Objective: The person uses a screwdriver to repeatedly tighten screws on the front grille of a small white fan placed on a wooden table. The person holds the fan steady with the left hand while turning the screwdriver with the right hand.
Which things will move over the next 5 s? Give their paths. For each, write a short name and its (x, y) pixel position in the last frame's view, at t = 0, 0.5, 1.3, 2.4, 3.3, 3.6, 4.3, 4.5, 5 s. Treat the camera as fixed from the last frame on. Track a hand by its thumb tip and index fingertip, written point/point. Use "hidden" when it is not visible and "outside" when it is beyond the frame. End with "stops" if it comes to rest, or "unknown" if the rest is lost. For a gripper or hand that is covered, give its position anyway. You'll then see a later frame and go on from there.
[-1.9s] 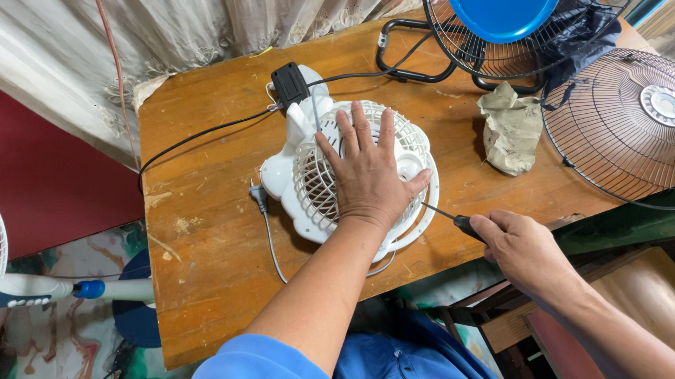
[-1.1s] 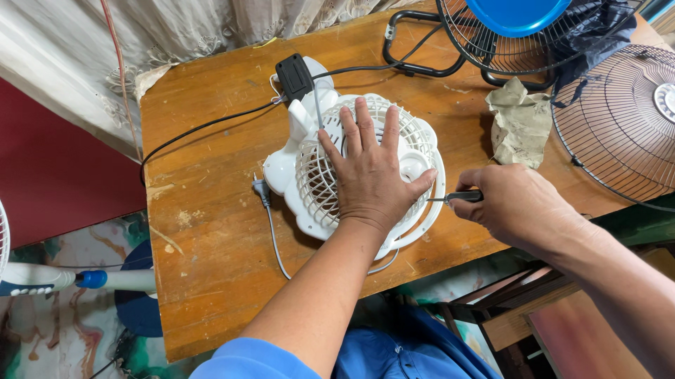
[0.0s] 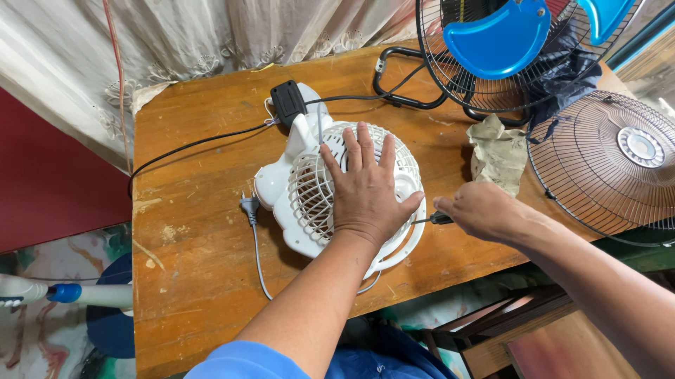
black-handled screwdriver: (441, 218) (440, 216) (438, 211) (441, 215) (436, 209) (439, 209) (443, 205) (439, 201) (439, 199)
left hand: (420, 196)/(386, 132) (423, 194)/(386, 131) (420, 192)/(384, 129) (401, 192)/(392, 140) stops
right hand: (433, 201)/(466, 224) (439, 227)/(421, 204) (433, 217)/(435, 203) (441, 199)/(450, 205) (435, 215)/(443, 203) (442, 215)/(425, 178) (438, 183)/(459, 171) (435, 207)/(425, 182) (434, 203)/(432, 178)

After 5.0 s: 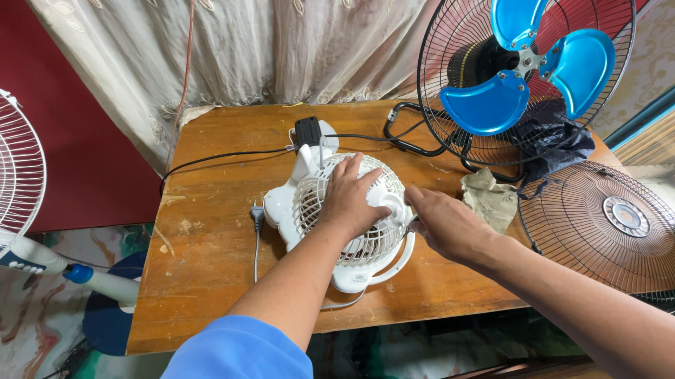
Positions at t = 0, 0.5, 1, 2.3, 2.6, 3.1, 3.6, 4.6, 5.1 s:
black-handled screwdriver: (416, 224) (423, 233) (416, 232) (425, 237) (427, 238) (425, 239) (436, 245) (461, 225) (461, 243)
left hand: (391, 215)/(379, 169) (388, 215)/(379, 169) (385, 215)/(378, 169) (383, 218)/(377, 171) (380, 220)/(374, 172) (375, 224)/(368, 173) (374, 223)/(366, 173) (390, 234)/(402, 212) (386, 235)/(400, 206)
right hand: (412, 227)/(412, 206) (421, 221)/(427, 197) (418, 229)/(433, 223) (431, 246)/(431, 220) (431, 237)/(421, 236) (429, 242)/(419, 242) (441, 256)/(428, 238) (463, 222)/(466, 226) (470, 234)/(467, 248)

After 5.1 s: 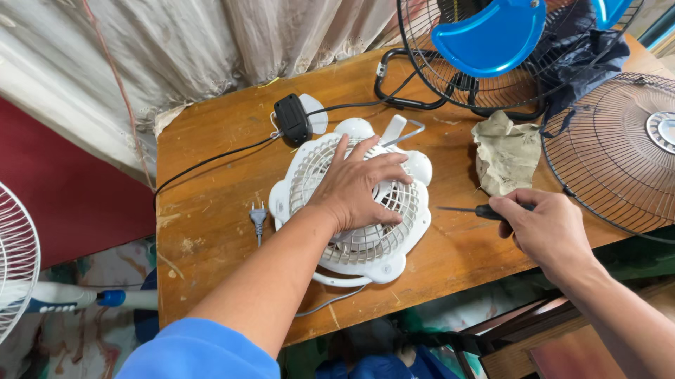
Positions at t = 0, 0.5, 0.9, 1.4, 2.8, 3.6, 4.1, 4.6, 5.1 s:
black-handled screwdriver: (487, 212) (477, 221) (471, 216) (458, 198) (450, 204) (437, 204) (441, 202) (435, 203) (442, 201)
left hand: (400, 224)/(409, 186) (414, 212)/(409, 177) (415, 215)/(410, 178) (413, 217)/(408, 182) (414, 223)/(411, 176) (414, 221)/(410, 175) (416, 220)/(410, 173) (417, 218)/(411, 170) (416, 221)/(398, 152)
right hand: (496, 201)/(495, 215) (486, 212)/(487, 226) (479, 203)/(481, 220) (458, 180)/(476, 204) (445, 184)/(459, 173) (437, 215)/(430, 193) (435, 213)/(443, 194) (444, 203)/(420, 188) (453, 202)/(434, 199)

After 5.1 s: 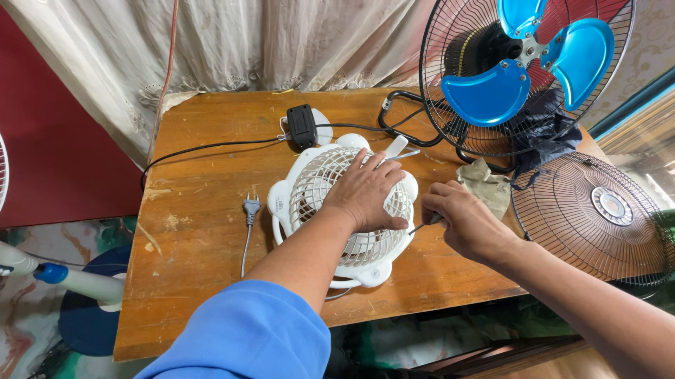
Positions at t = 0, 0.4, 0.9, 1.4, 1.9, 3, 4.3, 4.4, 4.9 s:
left hand: (408, 232)/(402, 171) (408, 229)/(402, 171) (409, 230)/(403, 170) (408, 229)/(402, 170) (407, 229)/(402, 171) (408, 229)/(402, 170) (385, 204)/(381, 152) (374, 198)/(367, 145) (371, 211)/(356, 150)
right hand: (442, 221)/(428, 215) (435, 217)/(442, 192) (433, 206)/(446, 206) (436, 204)/(450, 205) (441, 204)/(455, 215) (438, 222)/(439, 206) (431, 227)/(439, 192) (439, 211)/(456, 201) (436, 222)/(455, 201)

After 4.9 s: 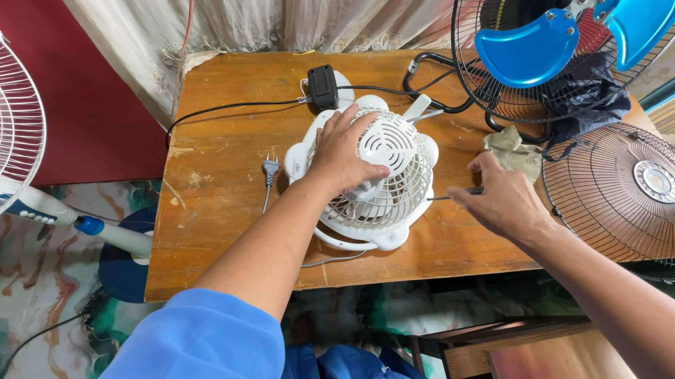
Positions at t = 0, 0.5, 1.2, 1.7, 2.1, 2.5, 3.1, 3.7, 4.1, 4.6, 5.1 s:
black-handled screwdriver: (464, 193) (463, 196) (465, 198) (467, 200) (486, 215) (468, 237) (439, 200) (444, 183) (446, 187) (448, 190) (441, 186)
left hand: (387, 179)/(374, 115) (387, 182)/(375, 117) (408, 261)/(410, 233) (403, 241)/(409, 213) (382, 251)/(389, 243) (429, 203)/(400, 113) (402, 165)/(364, 93) (402, 154)/(369, 95) (396, 154)/(368, 99) (393, 167)/(365, 92) (390, 165)/(365, 90)
right hand: (456, 193)/(478, 171) (463, 199)/(445, 170) (459, 208)/(463, 183) (472, 208)/(470, 196) (497, 211)/(493, 224) (484, 238)/(473, 248) (421, 203)/(413, 202) (418, 202)/(429, 205) (422, 205)/(427, 206) (422, 202)/(432, 203) (414, 198)/(425, 199)

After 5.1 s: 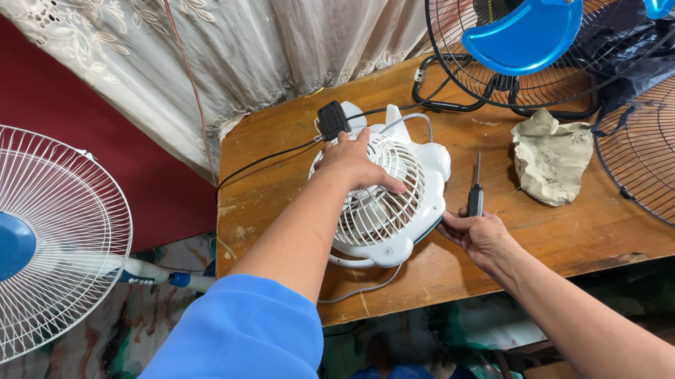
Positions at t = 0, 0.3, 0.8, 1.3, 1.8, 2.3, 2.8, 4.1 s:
small white plastic fan: (377, 194) (380, 197) (377, 196) (376, 196) (375, 205) (374, 206) (368, 208) (361, 207)
black-handled screwdriver: (476, 196) (474, 195) (475, 201) (466, 181) (497, 214) (479, 274) (469, 274) (467, 264)
left hand: (400, 195)/(363, 126) (400, 198)/(363, 130) (404, 198)/(365, 129) (408, 198)/(368, 129) (421, 236)/(398, 148) (423, 240)/(398, 150) stops
right hand: (448, 215)/(461, 213) (448, 219)/(461, 215) (447, 216)/(456, 218) (449, 210)/(452, 208) (484, 241)/(487, 251) (489, 273)/(490, 299) (479, 273)/(477, 304) (481, 256)/(480, 289)

